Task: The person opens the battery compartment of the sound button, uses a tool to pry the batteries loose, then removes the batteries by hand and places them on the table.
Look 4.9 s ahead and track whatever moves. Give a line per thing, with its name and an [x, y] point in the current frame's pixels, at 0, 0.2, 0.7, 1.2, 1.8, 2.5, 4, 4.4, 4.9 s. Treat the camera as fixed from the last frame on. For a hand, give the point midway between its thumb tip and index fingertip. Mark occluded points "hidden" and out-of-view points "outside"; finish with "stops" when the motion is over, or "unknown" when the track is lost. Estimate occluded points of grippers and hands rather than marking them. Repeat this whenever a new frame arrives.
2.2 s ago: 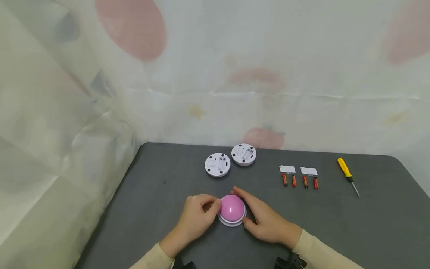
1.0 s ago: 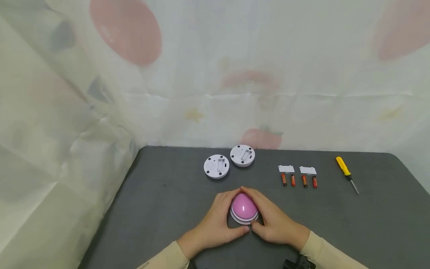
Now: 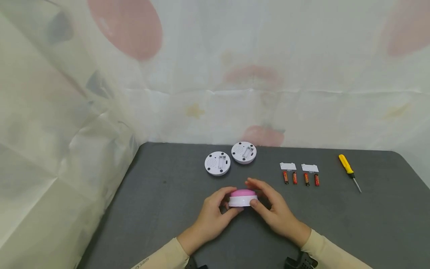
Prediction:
left hand: [236, 201] [235, 199] [237, 199] [235, 202] [236, 198] [237, 204] [237, 208] stops
right hand: [245, 192] [246, 194] [245, 193] [242, 201] [236, 209] [241, 208] [240, 211] stops

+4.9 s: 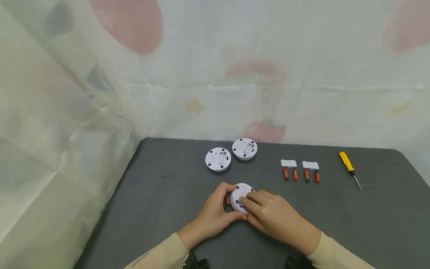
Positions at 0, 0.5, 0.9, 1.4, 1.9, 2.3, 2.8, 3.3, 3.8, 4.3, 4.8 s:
white battery cover: [245, 203] [244, 197] [245, 190] [253, 181] [266, 175] stops
yellow-handled screwdriver: [351, 169] [351, 169] [351, 169] [351, 169] [351, 169] [351, 169] [351, 169] [347, 164] [344, 160] [338, 161] [325, 149]
right hand: [239, 208] [239, 206] [244, 200] [251, 189] [263, 182] [265, 183] [280, 168] [329, 156] [346, 166] [338, 161] [320, 147]

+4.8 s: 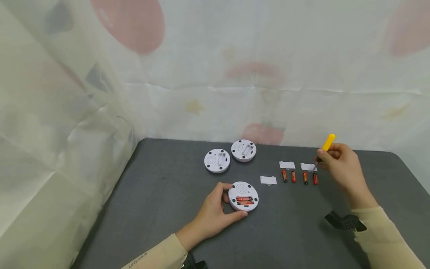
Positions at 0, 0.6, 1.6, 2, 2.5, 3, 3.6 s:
yellow-handled screwdriver: [324, 151] [279, 168] [266, 182] [271, 179] [273, 177] [275, 176] hidden
right hand: [318, 149] [276, 166] [262, 179] [267, 175] [271, 173] [272, 173] unknown

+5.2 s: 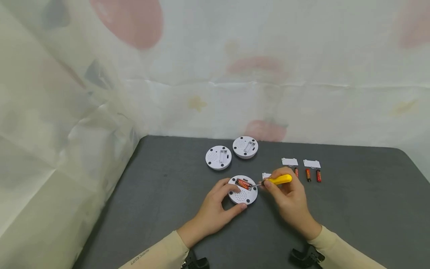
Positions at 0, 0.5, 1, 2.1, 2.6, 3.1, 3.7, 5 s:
yellow-handled screwdriver: [270, 182] [275, 180] [280, 176] [346, 150] [353, 160] [349, 164] [345, 161] [351, 170]
right hand: [264, 183] [269, 179] [276, 174] [341, 142] [347, 154] [343, 160] [339, 154] [248, 192]

